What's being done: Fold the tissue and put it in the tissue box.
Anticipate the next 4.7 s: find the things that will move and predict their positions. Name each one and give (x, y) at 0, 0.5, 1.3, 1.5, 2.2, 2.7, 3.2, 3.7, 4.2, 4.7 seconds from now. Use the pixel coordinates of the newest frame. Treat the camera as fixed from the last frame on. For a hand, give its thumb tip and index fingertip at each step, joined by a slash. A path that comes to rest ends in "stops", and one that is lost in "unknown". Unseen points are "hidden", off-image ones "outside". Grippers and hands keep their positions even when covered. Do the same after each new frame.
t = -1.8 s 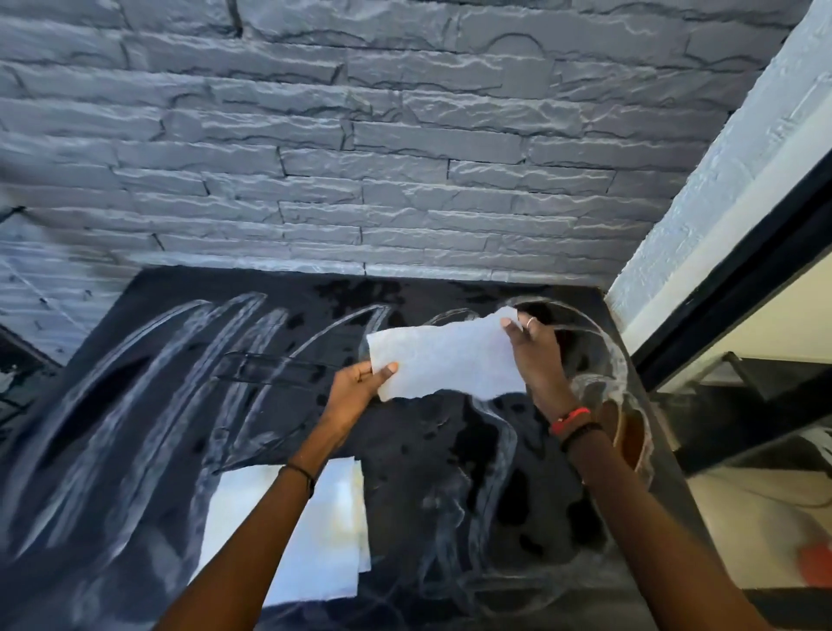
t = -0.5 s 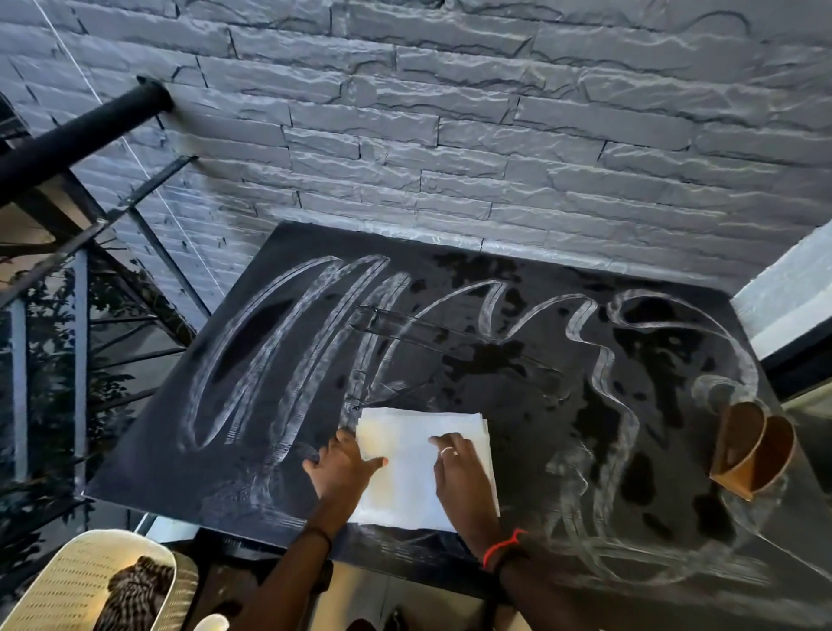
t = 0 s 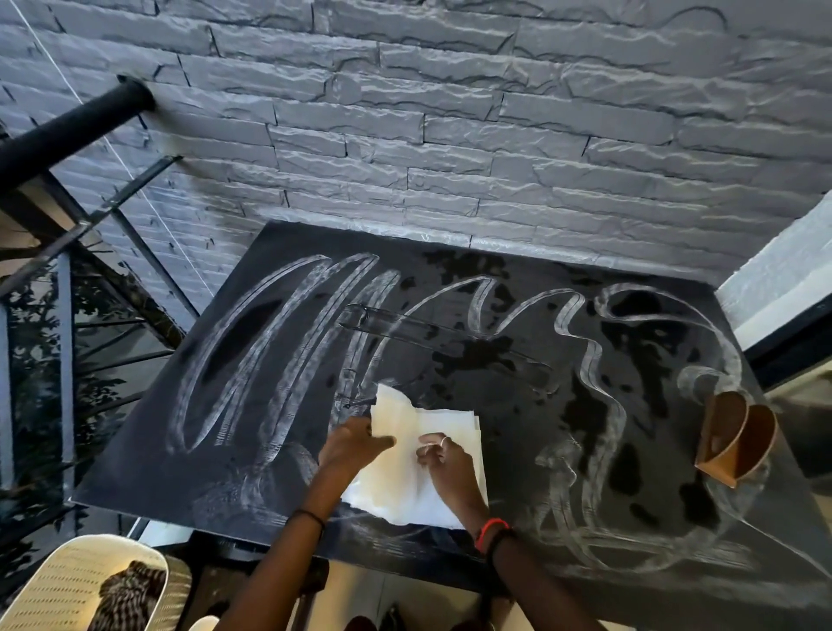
stack of white tissues: (411, 462) (453, 469) (468, 460) (493, 442) (754, 421) (821, 430) (803, 424) (781, 419) (774, 425) (766, 426)
left hand: (395, 437)/(375, 431) (441, 422)/(445, 431) (461, 437)/(450, 437) (484, 423)/(473, 420) (698, 402)/(697, 395) (722, 406)/(728, 400) (717, 406)/(732, 400) (719, 405)/(733, 402) (724, 409)/(734, 407) (722, 415)/(727, 414)
right hand: (427, 448)/(420, 442) (460, 426)/(470, 433) (475, 453)/(494, 435) (500, 444)/(517, 435) (764, 425)/(763, 424) (803, 420)/outside (801, 416)/(828, 427) (771, 403)/(780, 407) (771, 409)/(776, 416) (802, 410)/(794, 425)

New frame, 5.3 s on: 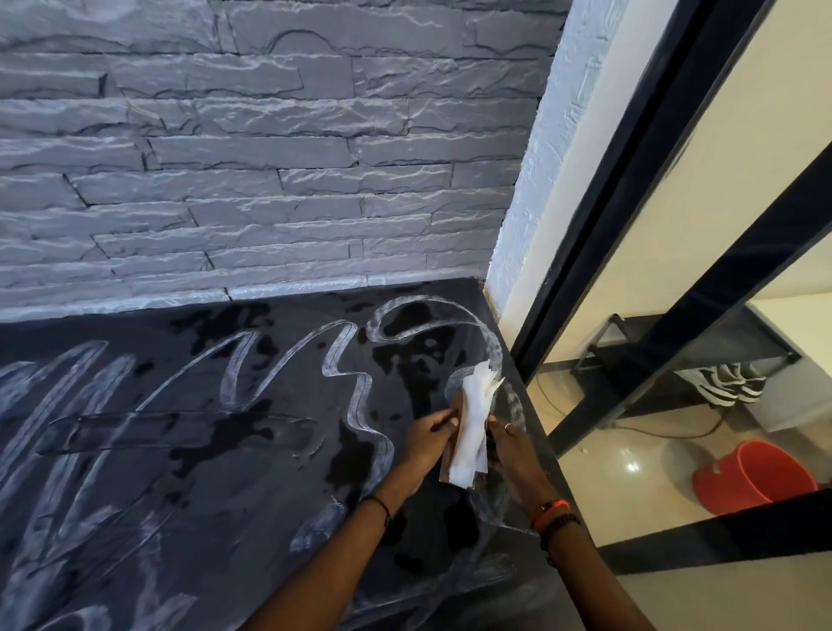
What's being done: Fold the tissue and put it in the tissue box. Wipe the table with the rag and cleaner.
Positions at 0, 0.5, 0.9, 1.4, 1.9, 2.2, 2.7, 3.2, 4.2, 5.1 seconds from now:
stack of white tissues: (473, 425) (330, 459) (110, 623) outside outside outside outside outside outside outside
brown wooden tissue holder: (455, 442) (307, 488) outside outside outside outside outside outside outside outside
left hand: (455, 420)/(458, 410) (305, 467)/(311, 455) outside/(85, 619) outside outside outside outside outside outside outside
right hand: (486, 425)/(476, 435) (338, 458)/(323, 469) (101, 626)/outside outside outside outside outside outside outside outside

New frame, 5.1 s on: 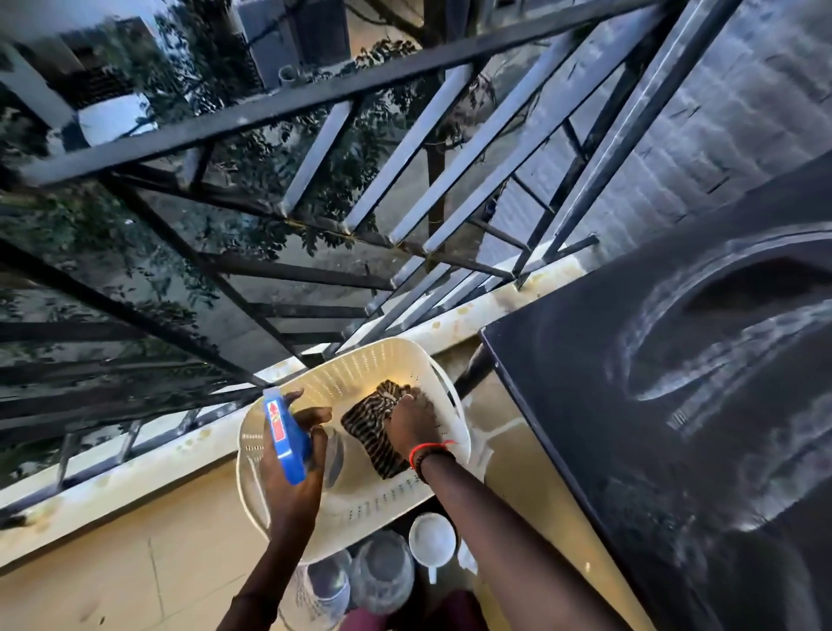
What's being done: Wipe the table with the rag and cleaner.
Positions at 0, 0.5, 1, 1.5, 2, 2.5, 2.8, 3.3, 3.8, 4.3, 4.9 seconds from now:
clear spray bottle with blue nozzle: (306, 453) (302, 445) (385, 422) (722, 431) outside outside outside outside outside outside (795, 419)
checkered rag: (381, 424) (368, 419) (550, 436) outside outside outside outside outside outside outside outside
left hand: (318, 435)/(315, 413) (314, 387)/(302, 393) (413, 330)/(413, 322) outside outside outside outside outside outside outside outside
right hand: (393, 411)/(408, 400) (365, 428)/(379, 415) (577, 432)/(555, 404) outside outside outside outside outside outside outside outside

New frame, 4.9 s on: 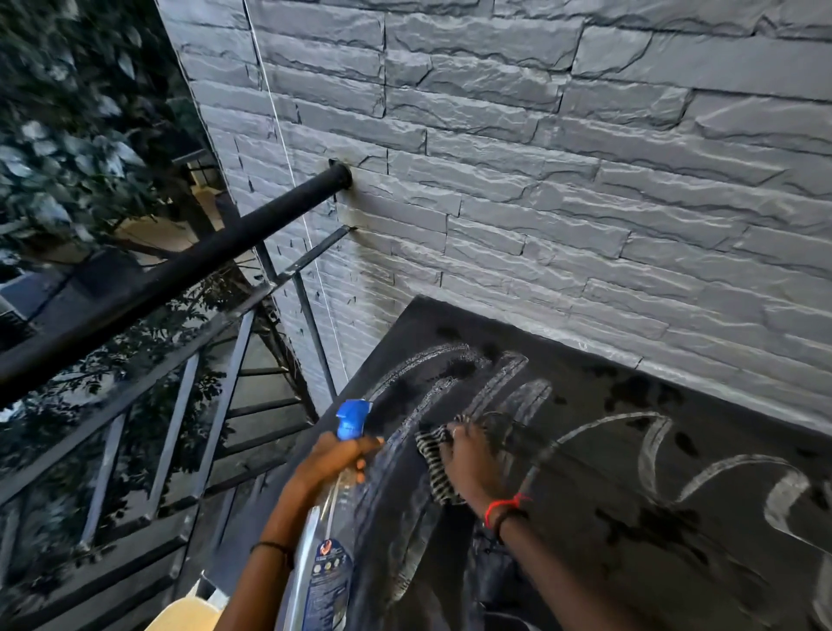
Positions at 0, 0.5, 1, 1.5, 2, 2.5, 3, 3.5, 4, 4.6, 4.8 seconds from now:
clear spray bottle with blue nozzle: (328, 540) (299, 482) (296, 446) (309, 425) (310, 414) (336, 380) (349, 367) (344, 365) (347, 358) (335, 361) (338, 363)
checkered rag: (446, 461) (415, 415) (434, 398) (403, 426) (376, 374) (483, 372) (458, 394) (423, 337) (511, 352) (422, 308) (393, 324)
left hand: (381, 442)/(366, 456) (353, 395)/(340, 403) (341, 365)/(329, 374) (350, 349)/(342, 356) (351, 343)/(343, 348) (376, 314)/(364, 318) (387, 305)/(379, 310) (383, 304)/(376, 309) (384, 299)/(375, 304) (372, 300)/(361, 308) (370, 303)/(361, 310)
right hand: (446, 447)/(453, 428) (395, 449)/(400, 435) (428, 421)/(425, 408) (406, 461)/(386, 429) (370, 395)/(356, 382) (486, 391)/(473, 362) (469, 443)/(446, 404) (425, 353)/(414, 346) (516, 372)/(498, 339) (426, 315)/(411, 301) (393, 335)/(378, 324)

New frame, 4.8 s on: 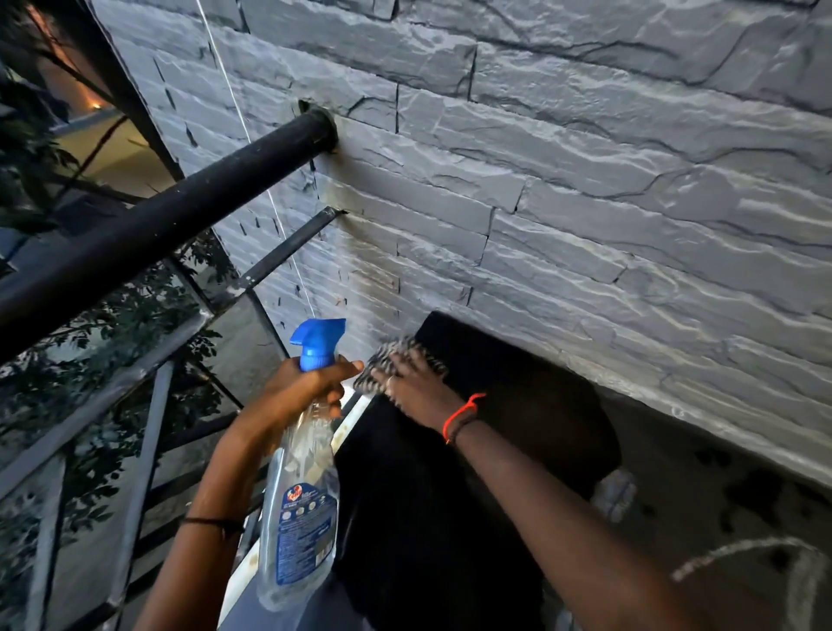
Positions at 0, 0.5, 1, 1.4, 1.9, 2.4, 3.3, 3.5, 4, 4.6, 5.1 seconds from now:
clear spray bottle with blue nozzle: (302, 485) (256, 547) outside outside outside outside outside outside outside outside outside
checkered rag: (398, 367) (498, 472) (418, 574) (444, 515) (492, 580) outside outside outside outside outside outside
left hand: (362, 366)/(346, 378) (328, 405)/(306, 415) (307, 480)/(282, 492) (310, 566)/(278, 578) outside outside outside outside outside outside outside
right hand: (397, 386)/(375, 365) (515, 520)/(490, 485) outside/(407, 609) (454, 580)/(445, 538) outside/(501, 607) outside outside outside outside outside outside

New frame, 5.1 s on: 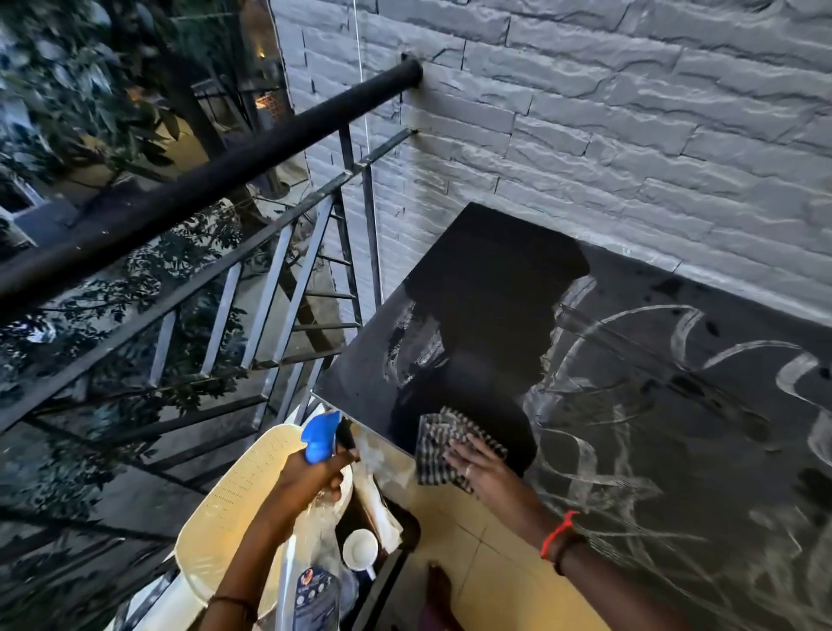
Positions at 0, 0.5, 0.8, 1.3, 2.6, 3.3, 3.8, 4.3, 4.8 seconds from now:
clear spray bottle with blue nozzle: (312, 546) (295, 493) (300, 451) (319, 405) (294, 423) (293, 469) (335, 496) (417, 504) (494, 477)
checkered rag: (455, 448) (385, 406) (454, 361) (404, 392) (367, 342) (448, 375) (505, 451) (567, 519) (605, 507)
left hand: (358, 454)/(343, 462) (329, 398)/(315, 405) (327, 364)/(316, 373) (343, 328)/(327, 342) (316, 340)/(302, 352) (329, 383)/(314, 394) (387, 409)/(373, 412) (486, 429)/(472, 429) (568, 409)/(554, 411)
right hand: (471, 480)/(451, 460) (398, 450)/(390, 439) (473, 384)/(461, 381) (436, 414)/(404, 411) (379, 360)/(367, 358) (466, 419)/(450, 401) (527, 509)/(509, 484) (574, 594)/(555, 562) (617, 572)/(608, 535)

